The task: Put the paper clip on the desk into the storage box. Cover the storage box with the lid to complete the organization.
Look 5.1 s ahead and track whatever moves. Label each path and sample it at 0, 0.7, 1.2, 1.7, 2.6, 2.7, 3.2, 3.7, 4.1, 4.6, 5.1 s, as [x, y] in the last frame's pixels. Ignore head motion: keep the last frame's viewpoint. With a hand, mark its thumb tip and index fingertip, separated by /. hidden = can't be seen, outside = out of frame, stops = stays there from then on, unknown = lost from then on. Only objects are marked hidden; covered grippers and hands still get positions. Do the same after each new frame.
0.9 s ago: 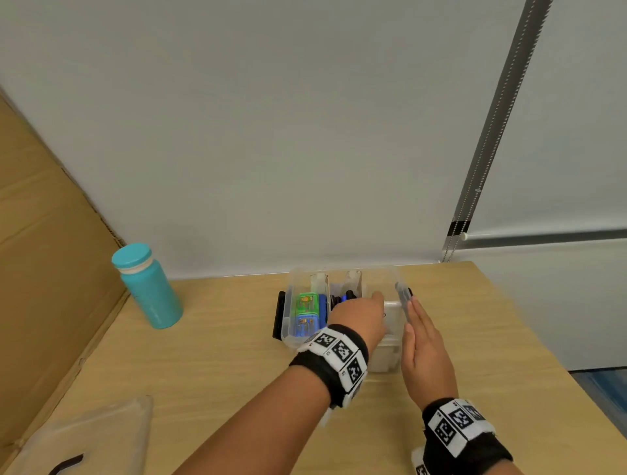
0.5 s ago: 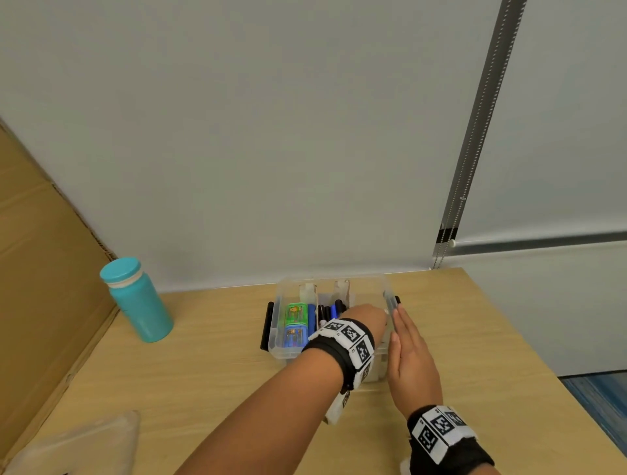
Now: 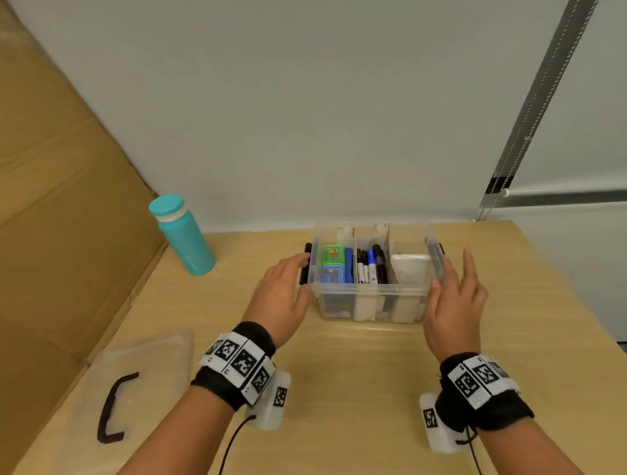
clear plastic lid with black handle: [125, 404] [133, 407] [153, 378] [157, 313] [363, 252] [363, 251] [367, 246] [365, 247] [367, 246] [368, 247] [360, 244]
left hand: [306, 284]/[309, 253] [166, 350]/[123, 330] [159, 340]/[139, 325] [203, 262]/[214, 239] [329, 248]/[311, 226] [329, 249]/[308, 228] [334, 244]/[317, 228] [346, 250]/[306, 232] [349, 248]/[303, 215] [346, 252]/[312, 237] [336, 247]/[297, 230]
right hand: [434, 282]/[443, 257] [199, 370]/[200, 339] [205, 354]/[212, 320] [235, 284]/[251, 263] [420, 238]/[437, 225] [410, 240]/[439, 227] [407, 235]/[438, 222] [399, 237]/[433, 221] [398, 237]/[435, 221] [399, 238]/[435, 221] [384, 239]/[426, 214]

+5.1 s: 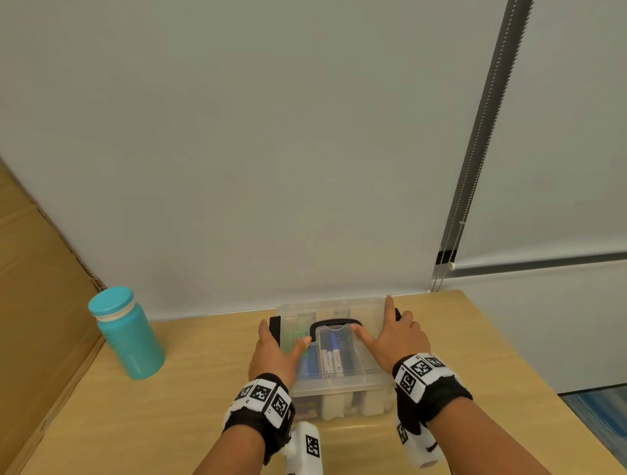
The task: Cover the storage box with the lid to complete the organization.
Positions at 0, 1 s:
right hand: [354, 325]/[390, 296] [346, 325]/[375, 299]

